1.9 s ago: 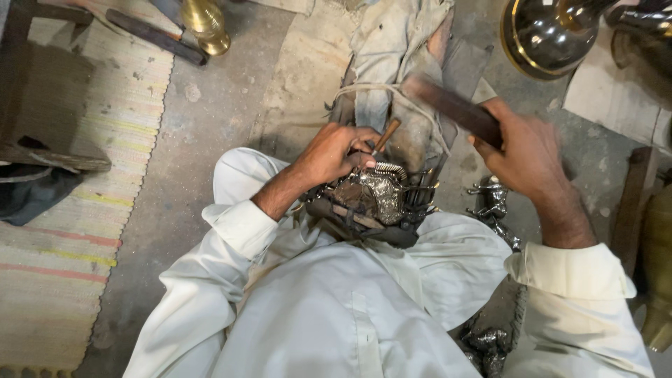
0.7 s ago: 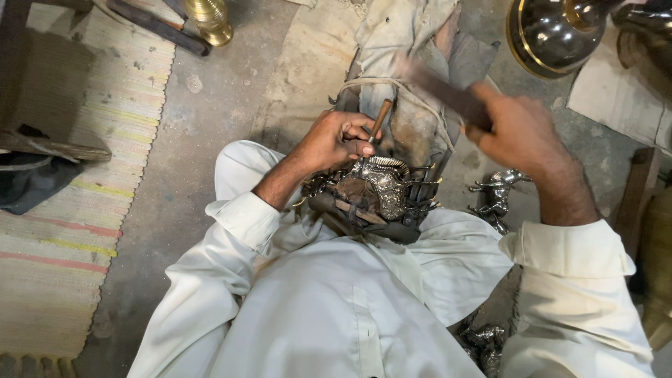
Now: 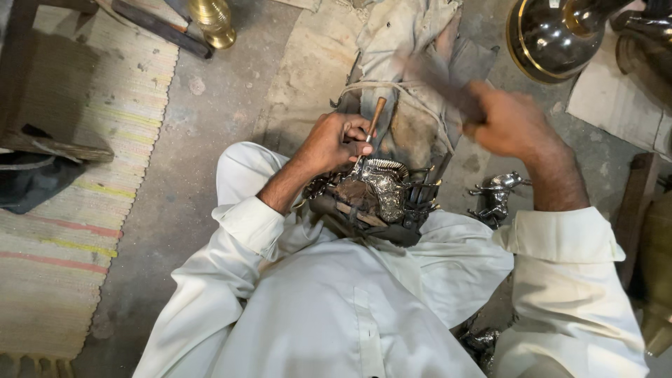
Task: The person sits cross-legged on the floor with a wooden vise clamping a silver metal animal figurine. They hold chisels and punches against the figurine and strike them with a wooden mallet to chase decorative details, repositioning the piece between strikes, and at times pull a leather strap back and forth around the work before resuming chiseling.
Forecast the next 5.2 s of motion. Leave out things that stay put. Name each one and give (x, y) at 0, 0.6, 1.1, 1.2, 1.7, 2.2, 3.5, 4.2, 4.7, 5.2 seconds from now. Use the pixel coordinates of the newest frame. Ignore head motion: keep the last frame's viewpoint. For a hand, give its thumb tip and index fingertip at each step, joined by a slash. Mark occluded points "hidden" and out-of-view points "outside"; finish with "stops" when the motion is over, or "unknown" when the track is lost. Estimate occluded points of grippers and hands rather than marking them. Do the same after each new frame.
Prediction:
dark wooden mallet stick: (472, 107) (447, 106) (467, 93) (455, 93) (473, 93) (498, 107) (489, 108) (491, 99) (496, 195) (390, 258)
small brown-handled chisel: (373, 123) (348, 126) (348, 125) (354, 125) (366, 130) (370, 131) (371, 130) (371, 134) (321, 132) (339, 158)
left hand: (369, 152)/(372, 141) (358, 146)/(351, 135) (361, 146)/(354, 135) (365, 143)/(359, 129) (370, 149)/(362, 131) (371, 150)/(368, 132) (372, 154)/(368, 132) (372, 158)/(368, 141) (324, 146)/(327, 142) (355, 174)/(350, 173)
right hand: (463, 130)/(467, 97) (435, 123)/(433, 93) (452, 108)/(434, 79) (448, 110)/(437, 78) (464, 110)/(459, 79) (480, 116)/(476, 88) (476, 118)/(468, 89) (481, 119)/(484, 94) (471, 199)/(480, 201) (397, 231)/(437, 206)

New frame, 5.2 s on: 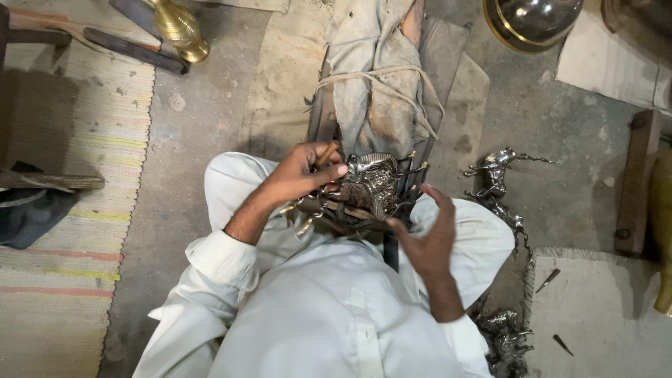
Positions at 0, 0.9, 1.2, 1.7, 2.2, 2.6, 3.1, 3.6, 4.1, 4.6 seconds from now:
small brown-handled chisel: (324, 156) (351, 134) (363, 107) (374, 47) (426, 187) outside (361, 48) (311, 101) (350, 31) (331, 72)
engraved silver antelope figurine with gold-tipped horns: (370, 181) (380, 190) (377, 173) (371, 163) (378, 121) (364, 164) (378, 136) (366, 160) stops
grey cord strap: (373, 75) (373, 75) (373, 75) (410, 67) (424, 144) (425, 59) (435, 163) (358, 202) stops
left hand: (342, 171)/(338, 169) (370, 141)/(379, 137) (371, 116)/(378, 112) (372, 60)/(376, 44) (415, 176)/(424, 159) outside (381, 199)/(405, 187) (292, 92)/(293, 88) (335, 20)/(333, 9) (335, 85)/(339, 88)
right hand: (392, 222)/(429, 192) (388, 207)/(398, 168) (381, 190)/(381, 163) (348, 198)/(371, 160) (347, 196)/(351, 171) (338, 200)/(358, 160) (343, 201)/(347, 183) (347, 199)/(386, 156) (349, 200)/(394, 160) (347, 200)/(383, 159)

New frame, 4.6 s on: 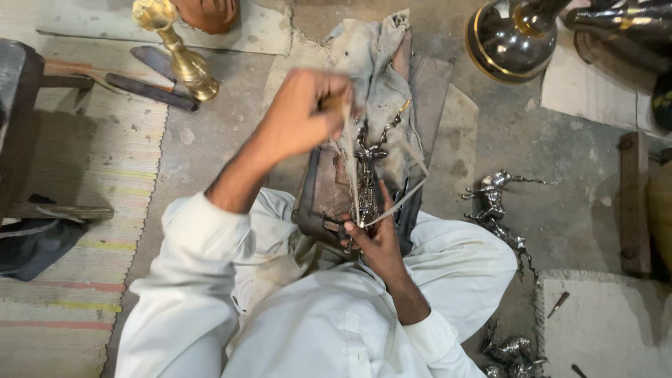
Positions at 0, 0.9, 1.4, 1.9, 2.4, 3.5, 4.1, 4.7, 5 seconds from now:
small brown-handled chisel: (330, 103) (374, 53) (351, 21) (376, 66) (394, 51) (335, 33) (309, 335) (253, 115) (297, 95)
grey cord strap: (360, 223) (364, 223) (363, 224) (364, 226) (367, 227) (364, 226) (361, 262) (362, 224) (367, 223)
left hand: (334, 115)/(337, 117) (394, 27)/(364, 26) (367, 25)/(355, 30) (382, 54)/(369, 43) (375, 60)/(379, 41) (332, 45)/(326, 30) (304, 316)/(326, 313) (268, 109)/(262, 115) (313, 95)/(317, 83)

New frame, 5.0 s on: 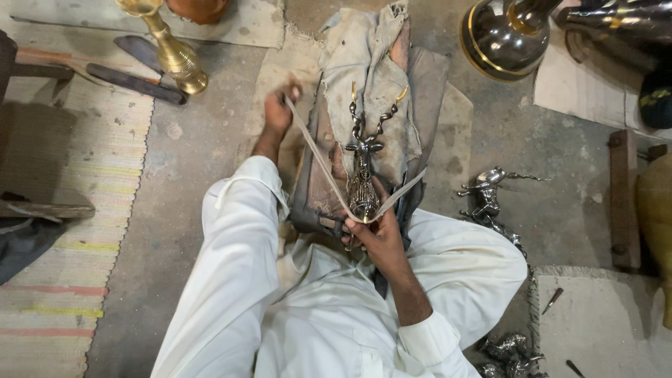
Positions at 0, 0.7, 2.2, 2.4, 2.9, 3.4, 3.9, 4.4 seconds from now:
dark wooden mallet stick: hidden hidden (379, 274) (379, 274) (379, 274) (409, 264) (475, 184) (481, 101)
small brown-handled chisel: (290, 89) hidden hidden hidden (275, 148) (327, 123) (378, 123) (382, 119)
left hand: (306, 89)/(310, 78) (337, 160)/(342, 148) (324, 140)/(323, 134) (333, 141)/(335, 128) (281, 150)/(287, 141) (342, 148)/(339, 126) (378, 142)/(372, 123) (375, 138)/(370, 126)
right hand: (349, 220)/(373, 180) (350, 221)/(373, 181) (349, 224)/(374, 184) (353, 226)/(364, 194) (421, 216)/(415, 218) (405, 239)/(402, 227) (455, 206)/(454, 195) (460, 125)/(467, 104)

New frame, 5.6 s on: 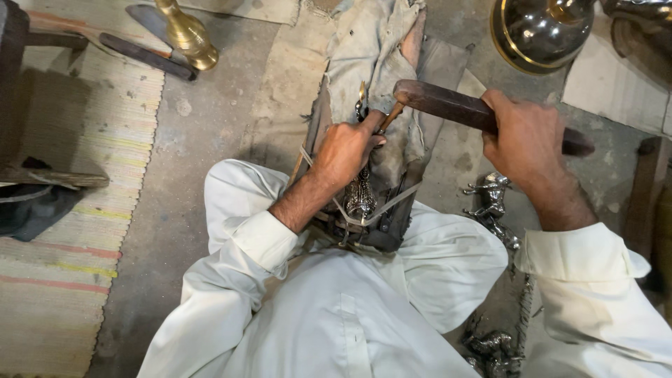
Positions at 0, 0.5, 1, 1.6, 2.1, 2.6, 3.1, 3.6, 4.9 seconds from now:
dark wooden mallet stick: (492, 118) (498, 118) (498, 107) (483, 138) (343, 215) (446, 172) (488, 112) (494, 109) (503, 96)
small brown-handled chisel: (387, 121) (386, 119) (388, 121) (393, 127) (348, 112) (376, 118) (384, 123) stops
engraved silver antelope figurine with gold-tipped horns: (360, 186) (360, 186) (360, 186) (360, 186) (359, 170) (353, 181) stops
left hand: (383, 139)/(374, 122) (383, 137)/(373, 123) (383, 140)/(377, 125) (388, 145)/(386, 126) (362, 136)/(355, 126) (374, 140)/(376, 118) (381, 145)/(378, 125) (382, 146)/(379, 128) (380, 153)/(379, 132)
right hand: (484, 126)/(490, 104) (491, 128)/(496, 107) (489, 128)/(502, 108) (452, 163)/(454, 148) (341, 225)/(347, 188) (422, 182)/(428, 185) (481, 124)/(483, 97) (486, 123)/(493, 96) (485, 116)/(505, 98)

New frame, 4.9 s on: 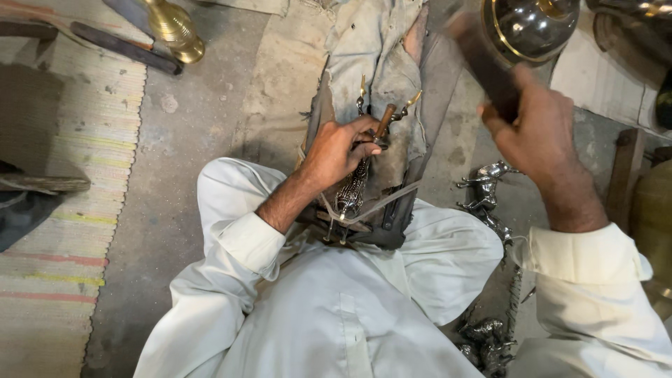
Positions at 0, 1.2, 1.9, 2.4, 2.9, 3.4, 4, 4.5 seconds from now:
dark wooden mallet stick: (504, 92) (385, 261) hidden hidden hidden hidden hidden hidden
small brown-handled chisel: (383, 124) (331, 192) (362, 219) (344, 225) (335, 215) (333, 205) (329, 192) (336, 188)
engraved silver antelope figurine with gold-tipped horns: (353, 183) (359, 175) (375, 177) (420, 164) (406, 173) (358, 228) (340, 242) (342, 235)
grey cord strap: (348, 222) (350, 218) (357, 231) (319, 211) (309, 196) (363, 205) stops
left hand: (379, 149)/(378, 128) (343, 217)/(332, 190) (361, 239)/(354, 222) (342, 237)/(338, 221) (336, 226)/(330, 214) (338, 227)/(350, 197) (341, 202)/(342, 209) (346, 193)/(350, 201)
right hand: (483, 111)/(503, 93) (402, 196)/(399, 172) (380, 221)/(391, 190) (412, 212)/(417, 167) (395, 209)/(421, 173) (383, 245)/(372, 223) (361, 246)/(371, 230) (327, 259)/(341, 243)

